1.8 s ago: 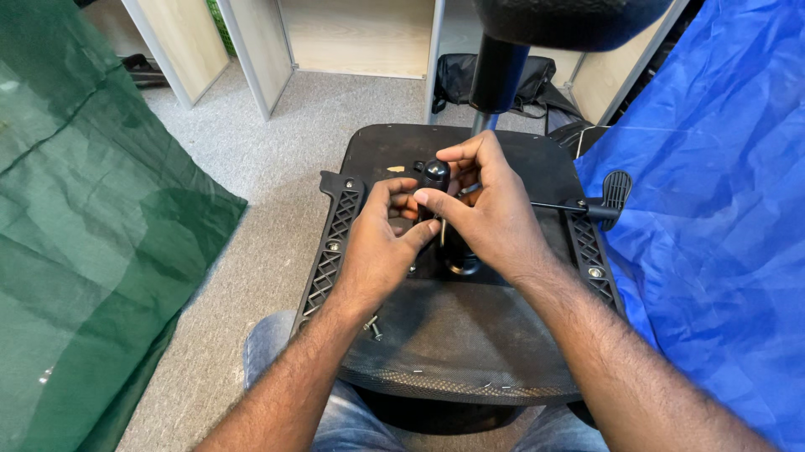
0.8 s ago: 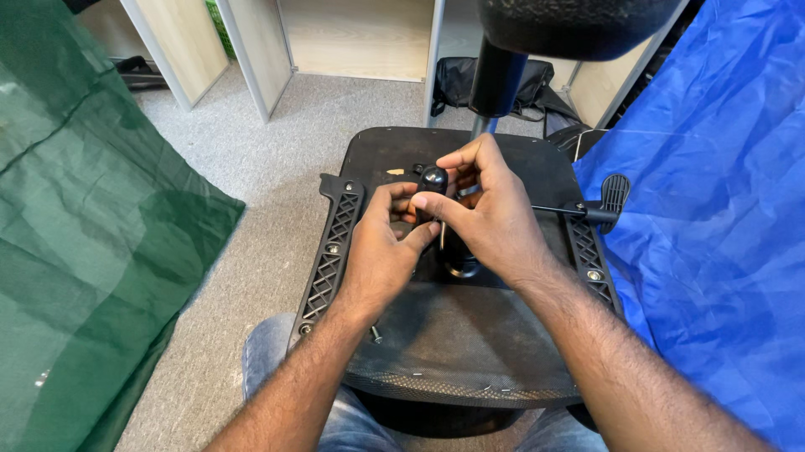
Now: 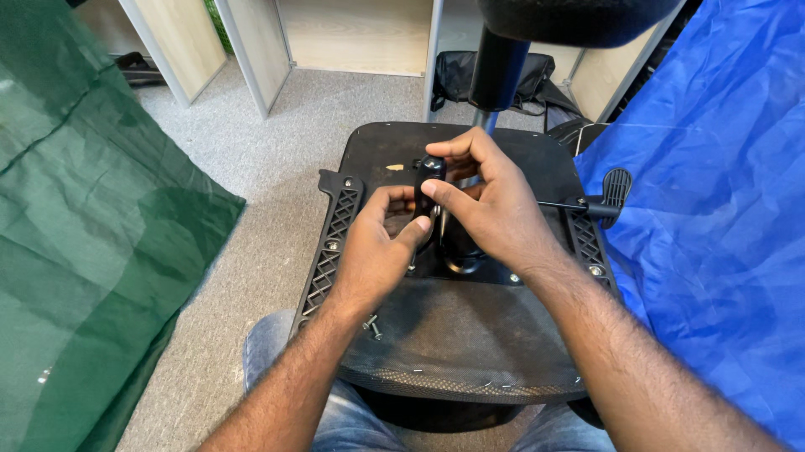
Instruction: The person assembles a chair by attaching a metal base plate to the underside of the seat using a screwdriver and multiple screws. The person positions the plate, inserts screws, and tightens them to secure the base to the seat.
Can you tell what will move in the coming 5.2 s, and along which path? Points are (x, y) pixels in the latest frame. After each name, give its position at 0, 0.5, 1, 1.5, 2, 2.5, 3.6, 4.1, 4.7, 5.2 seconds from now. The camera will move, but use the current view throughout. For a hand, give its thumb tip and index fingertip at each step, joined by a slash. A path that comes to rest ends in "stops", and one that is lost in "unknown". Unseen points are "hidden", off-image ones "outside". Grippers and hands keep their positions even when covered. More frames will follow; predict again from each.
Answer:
right hand: (425, 187)/(432, 154) (433, 192)/(436, 156) (428, 191)/(429, 157) (427, 196)/(426, 154) (433, 194)/(423, 160) (424, 195)/(433, 159) (432, 195)/(435, 156) (422, 194)/(442, 165) (437, 196)/(419, 160) (421, 196)/(450, 167)

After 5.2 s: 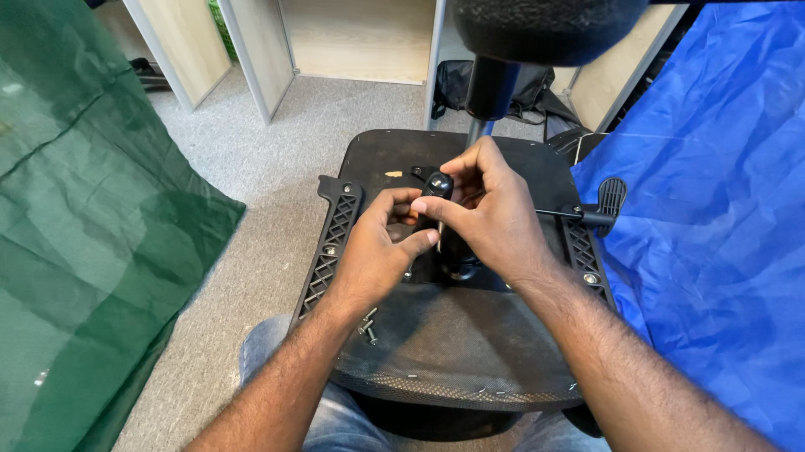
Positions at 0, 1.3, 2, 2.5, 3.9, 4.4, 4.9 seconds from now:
black-handled screwdriver: (430, 213) (425, 214) (425, 223) (426, 231) (418, 224) (425, 218) (415, 221)
left hand: (432, 234)/(419, 199) (427, 227)/(419, 200) (423, 233)/(420, 209) (421, 237)/(416, 218) (423, 237)/(422, 222) (427, 240)/(430, 217) (421, 238)/(421, 228)
right hand: (420, 203)/(448, 175) (432, 212)/(425, 171) (405, 215)/(428, 180) (427, 229)/(411, 183) (420, 217)/(407, 183) (409, 212)/(439, 179) (426, 214)/(406, 178)

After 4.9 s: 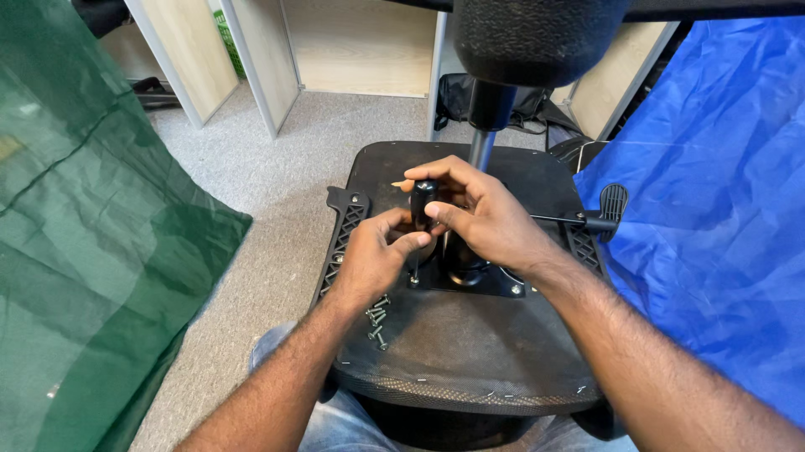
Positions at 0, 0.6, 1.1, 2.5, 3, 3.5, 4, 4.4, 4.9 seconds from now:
black-handled screwdriver: (420, 220) (419, 226) (482, 240) (572, 237) (569, 236) (574, 237) (576, 237) (574, 234) (590, 228)
small silver screw: hidden hidden hidden hidden hidden hidden hidden (487, 300) (514, 297)
left hand: (426, 236)/(426, 227) (414, 238)/(426, 232) (395, 281)/(390, 265) (395, 310)/(378, 287) (389, 304)/(371, 286) (393, 286)/(380, 283) (425, 272)/(417, 270) (489, 307)/(486, 292) (516, 308)/(514, 298)
right hand: (431, 211)/(410, 177) (404, 217)/(422, 182) (475, 220)/(489, 186) (571, 218)/(604, 180) (567, 219)/(597, 181) (573, 219)/(604, 182) (575, 221)/(604, 185) (582, 213)/(611, 176) (618, 196)/(652, 162)

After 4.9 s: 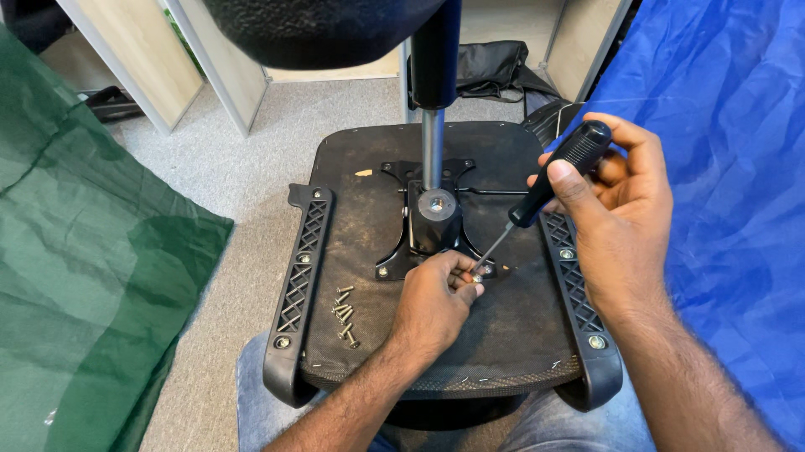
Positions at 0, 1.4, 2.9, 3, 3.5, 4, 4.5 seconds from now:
black-handled screwdriver: (533, 201) (529, 193) (535, 173) (539, 157) (519, 82) (525, 93) (530, 103)
small silver screw: (477, 277) (476, 272) (480, 255) (485, 238) (477, 162) hidden hidden
left hand: (479, 288)/(477, 279) (477, 281)/(476, 270) (478, 284)/(470, 263) (468, 280)/(459, 263) (443, 224)/(403, 205) (419, 214)/(412, 207) (375, 204)/(362, 206)
right hand: (557, 164)/(589, 123) (549, 163)/(582, 100) (553, 139)/(587, 75) (558, 123)/(594, 57) (528, 51)/outside (488, 15)/outside (530, 56)/(545, 31)

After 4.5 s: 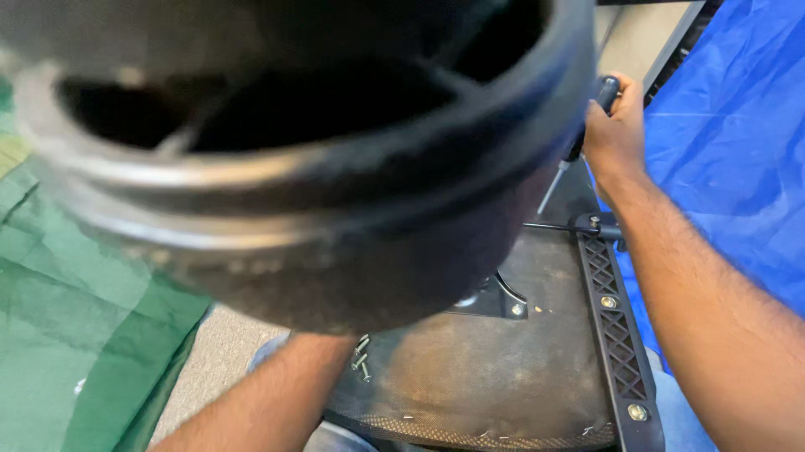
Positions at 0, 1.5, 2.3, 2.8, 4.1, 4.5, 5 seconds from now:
black-handled screwdriver: (574, 148) (543, 199) (535, 200) (528, 203) (540, 209) stops
black five-legged chair base with casters: (327, 126) (432, 33) (433, 51) stops
left hand: (401, 240)/(387, 238) (362, 108)/(360, 78) (367, 141)/(389, 122) (420, 232)/(414, 238) (424, 269)/(413, 276) (427, 234)/(413, 220) (435, 229)/(421, 211)
right hand: (579, 101)/(598, 76) (508, 190)/(513, 191) (494, 187)/(503, 193) (499, 186)/(510, 195) (515, 181)/(513, 187) (522, 187)/(520, 193) (514, 189)/(514, 189)

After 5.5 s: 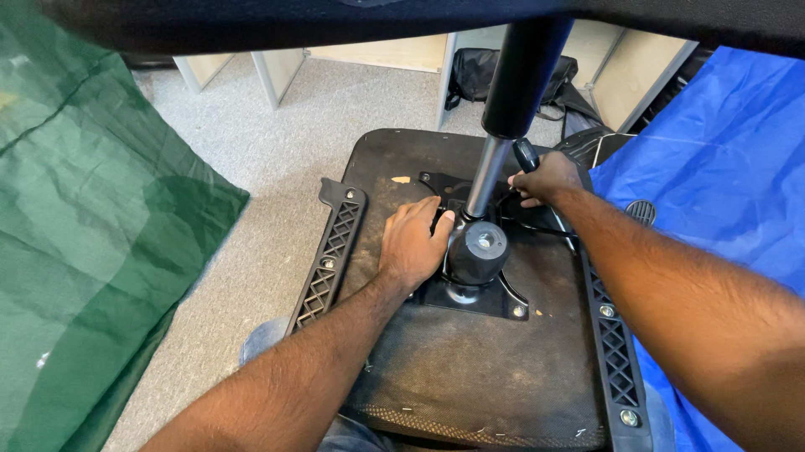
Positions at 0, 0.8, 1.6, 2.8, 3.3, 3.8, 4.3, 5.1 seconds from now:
black-handled screwdriver: (543, 192) (562, 150) (547, 121) (556, 117) (564, 101) hidden hidden hidden
black five-legged chair base with casters: (522, 10) (522, 10) (522, 10) (522, 10) (522, 10) (522, 10) outside outside
left hand: (450, 215)/(435, 198) (450, 214)/(434, 197) (447, 215)/(436, 200) (558, 151)/(530, 112) (610, 167)/(583, 92) (717, 87)/(661, 23) (777, 47)/(720, 27) (730, 78)/(661, 17)
right hand: (511, 181)/(518, 184) (561, 113)/(562, 132) (552, 97)/(571, 88) (550, 105)/(581, 83) (558, 100)/(585, 86) (664, 94)/(724, 64) (617, 106)/(644, 78) (555, 105)/(557, 90)

